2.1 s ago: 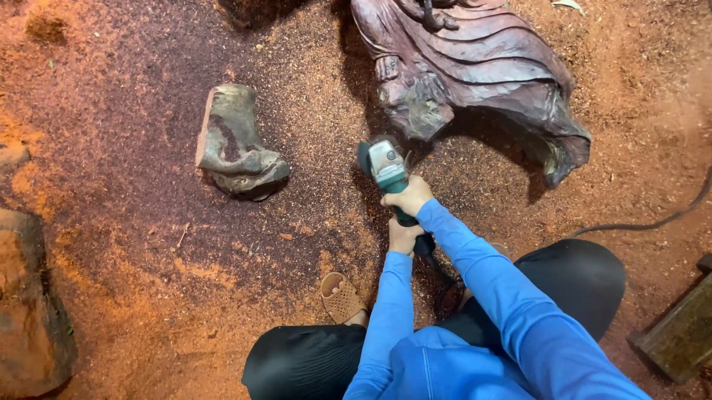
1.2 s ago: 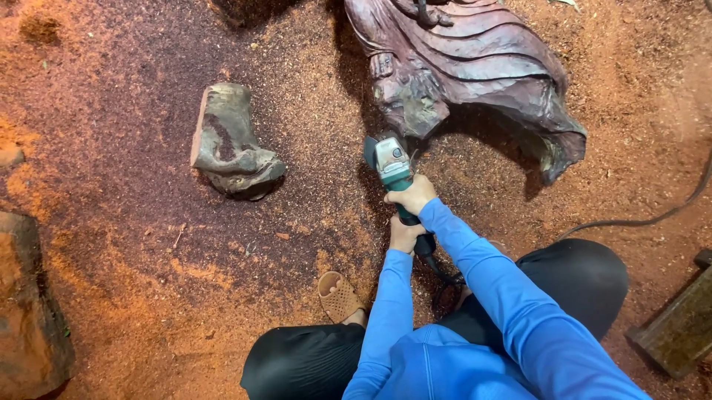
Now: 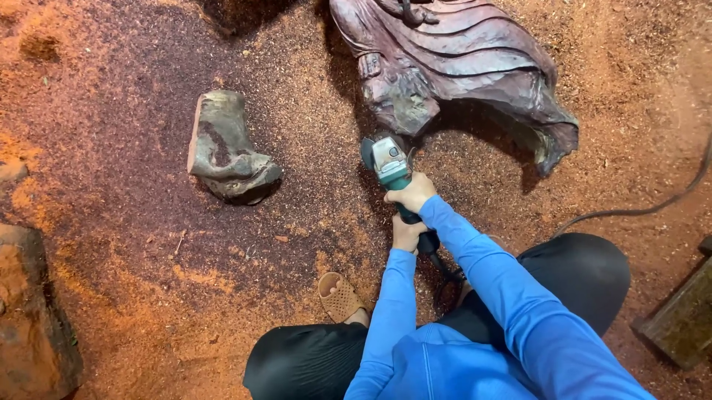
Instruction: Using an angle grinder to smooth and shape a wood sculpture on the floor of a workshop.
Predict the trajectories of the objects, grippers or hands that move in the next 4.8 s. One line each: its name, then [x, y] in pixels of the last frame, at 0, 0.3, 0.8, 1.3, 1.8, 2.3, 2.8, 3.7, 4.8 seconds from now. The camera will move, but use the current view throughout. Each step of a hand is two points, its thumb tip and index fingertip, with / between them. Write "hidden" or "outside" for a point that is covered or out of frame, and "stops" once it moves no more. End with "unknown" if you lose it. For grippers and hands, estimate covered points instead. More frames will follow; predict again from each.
green and silver angle grinder: [397, 182] [398, 182] [397, 182] [398, 180] [419, 176] [383, 182] [384, 178] [378, 178] [372, 172]
left hand: [434, 225]/[424, 211] [435, 226]/[424, 211] [438, 223]/[423, 208] [437, 221]/[422, 206] [447, 222]/[432, 207] [415, 224]/[406, 212] [418, 223]/[408, 209] [415, 220]/[402, 206] [406, 218]/[393, 201]
right hand: [382, 198]/[394, 187] [381, 198]/[395, 188] [379, 200]/[394, 187] [380, 197]/[394, 186] [395, 191]/[409, 180] [368, 199]/[380, 187] [369, 196]/[383, 185] [363, 193]/[375, 182] [356, 189]/[370, 177]

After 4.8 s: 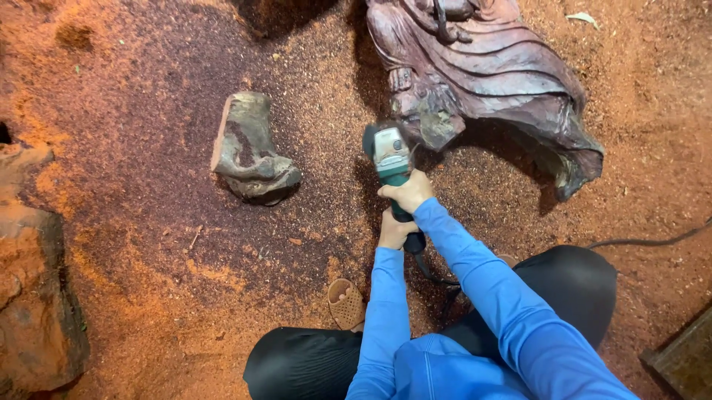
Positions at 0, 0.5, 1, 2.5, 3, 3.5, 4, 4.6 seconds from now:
green and silver angle grinder: [395, 178] [380, 168] [376, 160] [378, 151] [399, 152] [383, 163] stops
left hand: [426, 225]/[414, 208] [409, 216]/[396, 203] [401, 210]/[390, 197] [392, 210]/[386, 195] [408, 211]/[402, 197] [413, 214]/[400, 200] stops
right hand: [379, 194]/[392, 182] [361, 181]/[373, 176] [360, 172]/[366, 171] [360, 164]/[368, 166] [380, 164]/[387, 166] [369, 181]/[379, 169] stops

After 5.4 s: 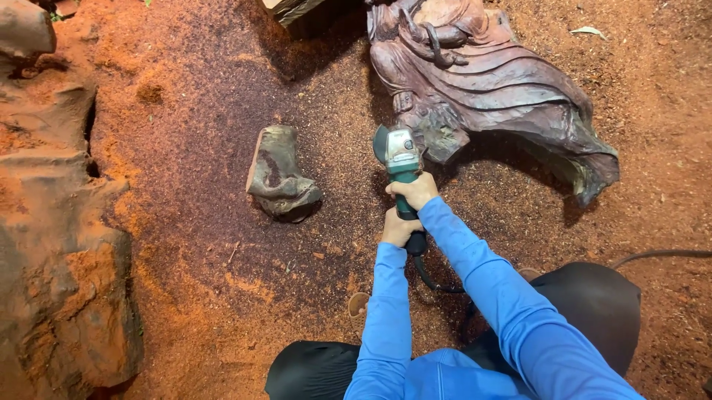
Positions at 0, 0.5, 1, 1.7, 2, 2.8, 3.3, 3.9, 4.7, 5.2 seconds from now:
green and silver angle grinder: [405, 176] [412, 173] [400, 183] [409, 180] [414, 179] [419, 178] [425, 190] [412, 184] [413, 192] [438, 199]
left hand: [429, 227]/[419, 214] [433, 223]/[423, 210] [433, 225]/[418, 214] [439, 223]/[422, 212] [441, 222]/[424, 210] [451, 222]/[434, 211] [459, 236]/[440, 223] [444, 227]/[431, 215] [446, 233]/[433, 221] [471, 245]/[455, 228]
right hand: [385, 190]/[393, 190] [393, 184]/[399, 186] [384, 198]/[395, 191] [391, 195]/[400, 187] [394, 193]/[404, 186] [403, 189]/[412, 184] [411, 203]/[426, 191] [398, 196]/[410, 190] [397, 206]/[409, 197] [418, 212]/[432, 204]

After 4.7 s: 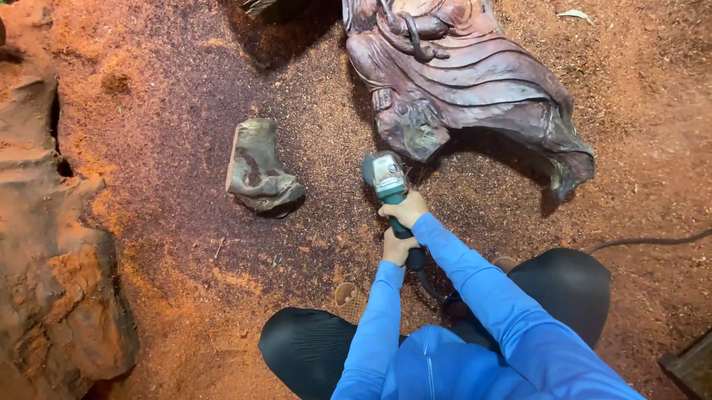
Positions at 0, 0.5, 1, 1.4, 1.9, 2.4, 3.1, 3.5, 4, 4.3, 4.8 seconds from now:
green and silver angle grinder: [394, 198] [418, 205] [425, 207] [429, 209] [430, 208] [443, 182] [447, 157] [447, 158] [448, 155] [449, 156] [455, 159]
left hand: [426, 239]/[414, 225] [450, 251]/[435, 232] [457, 251]/[443, 233] [464, 251]/[446, 234] [467, 247]/[446, 231] [474, 223]/[453, 213] [478, 202]/[456, 195] [475, 204]/[456, 195] [469, 207]/[452, 196] [466, 209]/[450, 198] [474, 205]/[458, 194]
right hand: [378, 214]/[391, 201] [398, 221]/[413, 209] [409, 221]/[421, 212] [411, 223]/[423, 214] [416, 219]/[424, 211] [425, 192]/[433, 189] [440, 162]/[444, 168] [439, 159]/[444, 167] [443, 154]/[445, 162] [445, 154]/[446, 161] [444, 158]/[444, 167]

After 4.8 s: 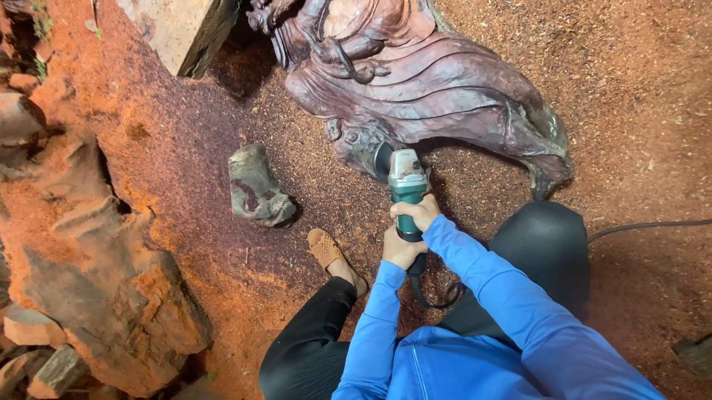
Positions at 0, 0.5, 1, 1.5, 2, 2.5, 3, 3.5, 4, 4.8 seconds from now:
green and silver angle grinder: [408, 198] [408, 196] [408, 201] [423, 194] [430, 191] [437, 191] [452, 187] [535, 186] [651, 242] [396, 226]
left hand: [431, 245]/[417, 230] [435, 238]/[418, 226] [438, 240]/[421, 228] [452, 236]/[432, 222] [451, 236]/[432, 220] [457, 234]/[438, 218] [464, 238]/[452, 219] [408, 194]/[402, 190] [532, 198]/[518, 185] [433, 261]/[418, 242]
right hand: [389, 209]/[393, 213] [390, 210]/[394, 211] [393, 217]/[396, 219] [409, 209]/[411, 207] [412, 211]/[414, 202] [417, 209]/[418, 196] [429, 197]/[437, 192] [531, 209]/[503, 168] [678, 261]/[644, 207] [379, 244]/[388, 231]

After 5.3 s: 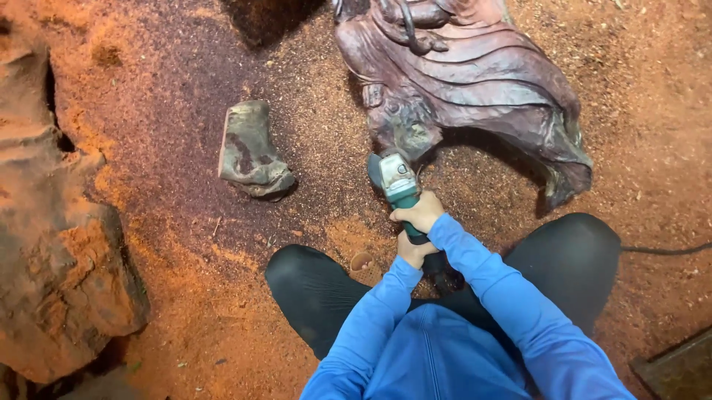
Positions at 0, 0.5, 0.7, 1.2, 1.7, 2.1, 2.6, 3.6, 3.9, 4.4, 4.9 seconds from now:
green and silver angle grinder: [404, 200] [410, 193] [407, 192] [393, 185] [397, 178] [399, 176] [395, 188] [397, 195] [400, 193] [393, 180] [451, 209]
left hand: [447, 243]/[428, 221] [444, 238]/[426, 218] [429, 238]/[411, 219] [400, 234]/[389, 216] [402, 231]/[393, 214] [403, 229]/[393, 214] [424, 235]/[410, 214] [434, 239]/[422, 216] [438, 237]/[427, 214] [427, 227]/[418, 209] [456, 261]/[449, 232]
right hand: [388, 217]/[401, 206] [393, 208]/[404, 198] [386, 203]/[395, 195] [370, 191]/[381, 187] [380, 181]/[385, 184] [385, 178]/[388, 184] [381, 203]/[389, 194] [380, 217]/[395, 201] [381, 214]/[396, 200] [368, 202]/[390, 189] [413, 223]/[426, 209]

